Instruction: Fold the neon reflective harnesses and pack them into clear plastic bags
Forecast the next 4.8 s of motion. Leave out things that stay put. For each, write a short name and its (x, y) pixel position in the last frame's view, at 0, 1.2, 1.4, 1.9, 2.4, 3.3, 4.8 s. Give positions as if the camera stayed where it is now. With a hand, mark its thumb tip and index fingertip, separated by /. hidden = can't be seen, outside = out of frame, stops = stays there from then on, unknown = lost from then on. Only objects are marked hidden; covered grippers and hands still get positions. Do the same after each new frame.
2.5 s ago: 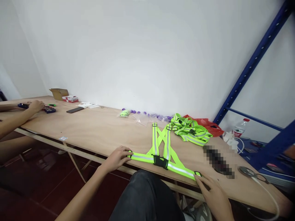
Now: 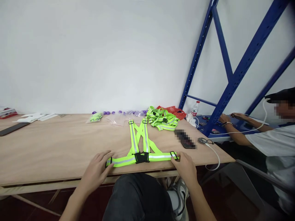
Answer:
left hand: (113, 163)/(116, 154) (147, 174)/(149, 158) (148, 175)/(149, 159) (148, 175)/(149, 159) (148, 176)/(149, 159) (133, 161)/(136, 159) (125, 161)/(130, 159)
right hand: (174, 157)/(176, 157) (172, 148)/(178, 148) (178, 146)/(182, 147) (169, 155)/(172, 150) (151, 146)/(149, 146) (150, 159)/(147, 153) (128, 175)/(125, 157)

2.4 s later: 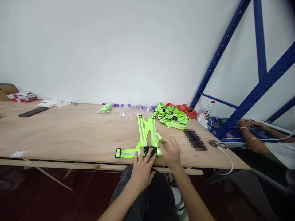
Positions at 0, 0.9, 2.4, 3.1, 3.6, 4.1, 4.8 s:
left hand: (155, 170)/(157, 154) (142, 154)/(144, 152) (134, 152)/(138, 152) (120, 156)/(121, 146) (127, 150)/(126, 141) (129, 144)/(127, 140) (143, 142)/(140, 135)
right hand: (161, 141)/(158, 141) (158, 154)/(156, 148) (136, 166)/(134, 149) (137, 168)/(134, 151) (137, 168)/(134, 151) (138, 165)/(136, 150) (140, 164)/(139, 150)

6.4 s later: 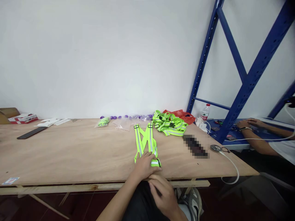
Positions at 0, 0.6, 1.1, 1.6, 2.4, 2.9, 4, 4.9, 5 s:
neon green reflective harness: (147, 147) (145, 145) (145, 146) (145, 147) (147, 150) (147, 151) (147, 153) stops
left hand: (160, 166)/(156, 159) (155, 164)/(157, 155) (155, 166)/(153, 157) (150, 173)/(152, 157) (148, 170)/(154, 162) (148, 170)/(152, 161) (146, 176)/(147, 165) (144, 175)/(144, 171) (144, 175)/(144, 172)
right hand: (152, 181)/(145, 181) (147, 166)/(148, 148) (148, 170)/(150, 151) (152, 166)/(147, 155) (150, 169)/(146, 161) (154, 171)/(149, 160) (154, 175)/(149, 166) (157, 175)/(150, 167) (157, 173)/(150, 166)

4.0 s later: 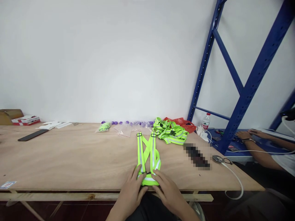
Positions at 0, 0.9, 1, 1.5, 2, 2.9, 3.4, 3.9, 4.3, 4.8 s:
left hand: (146, 186)/(148, 174) (144, 186)/(145, 181) (144, 185)/(144, 182) (145, 165)/(145, 169) (144, 161)/(144, 168) (144, 165)/(145, 167) (145, 165)/(145, 168) (145, 165)/(145, 169) (145, 167)/(146, 171) (145, 168)/(146, 171)
right hand: (154, 186)/(150, 176) (157, 186)/(150, 177) (158, 184)/(151, 176) (154, 166)/(151, 166) (153, 162)/(155, 169) (154, 163)/(152, 164) (149, 173)/(147, 166) (148, 174)/(147, 168) (150, 176)/(147, 171) (149, 178)/(147, 171)

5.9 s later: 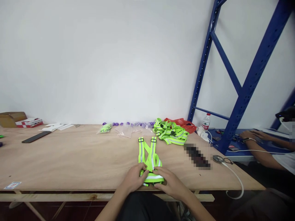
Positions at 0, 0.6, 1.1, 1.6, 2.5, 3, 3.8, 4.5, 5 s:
left hand: (147, 171)/(147, 173) (146, 192)/(149, 172) (147, 182)/(148, 175) (146, 163)/(147, 170) (144, 157)/(145, 157) (146, 158)/(147, 158) (149, 156)/(153, 156) (149, 162)/(149, 165) (154, 172)/(153, 162)
right hand: (155, 186)/(152, 172) (156, 191)/(152, 177) (156, 179)/(154, 177) (155, 167)/(157, 172) (155, 159)/(154, 159) (156, 160)/(154, 161) (154, 158)/(152, 151) (153, 162)/(148, 160) (153, 169)/(151, 158)

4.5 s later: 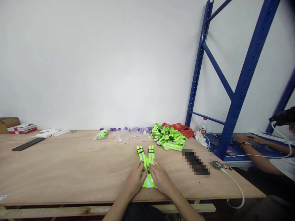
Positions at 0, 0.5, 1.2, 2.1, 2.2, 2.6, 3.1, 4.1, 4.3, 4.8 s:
neon green reflective harness: (147, 169) (148, 168) (151, 179) (151, 169) stops
left hand: (146, 169)/(147, 172) (151, 180)/(150, 169) (152, 203)/(151, 180) (146, 164)/(147, 169) (146, 164)/(147, 168) (147, 164)/(148, 167) (148, 165)/(149, 160) (149, 163)/(145, 158) stops
right hand: (150, 169)/(146, 167) (151, 176)/(149, 164) (156, 201)/(154, 183) (154, 165)/(157, 167) (154, 163)/(157, 168) (155, 164)/(155, 165) (154, 177)/(153, 166) (155, 181)/(152, 167) stops

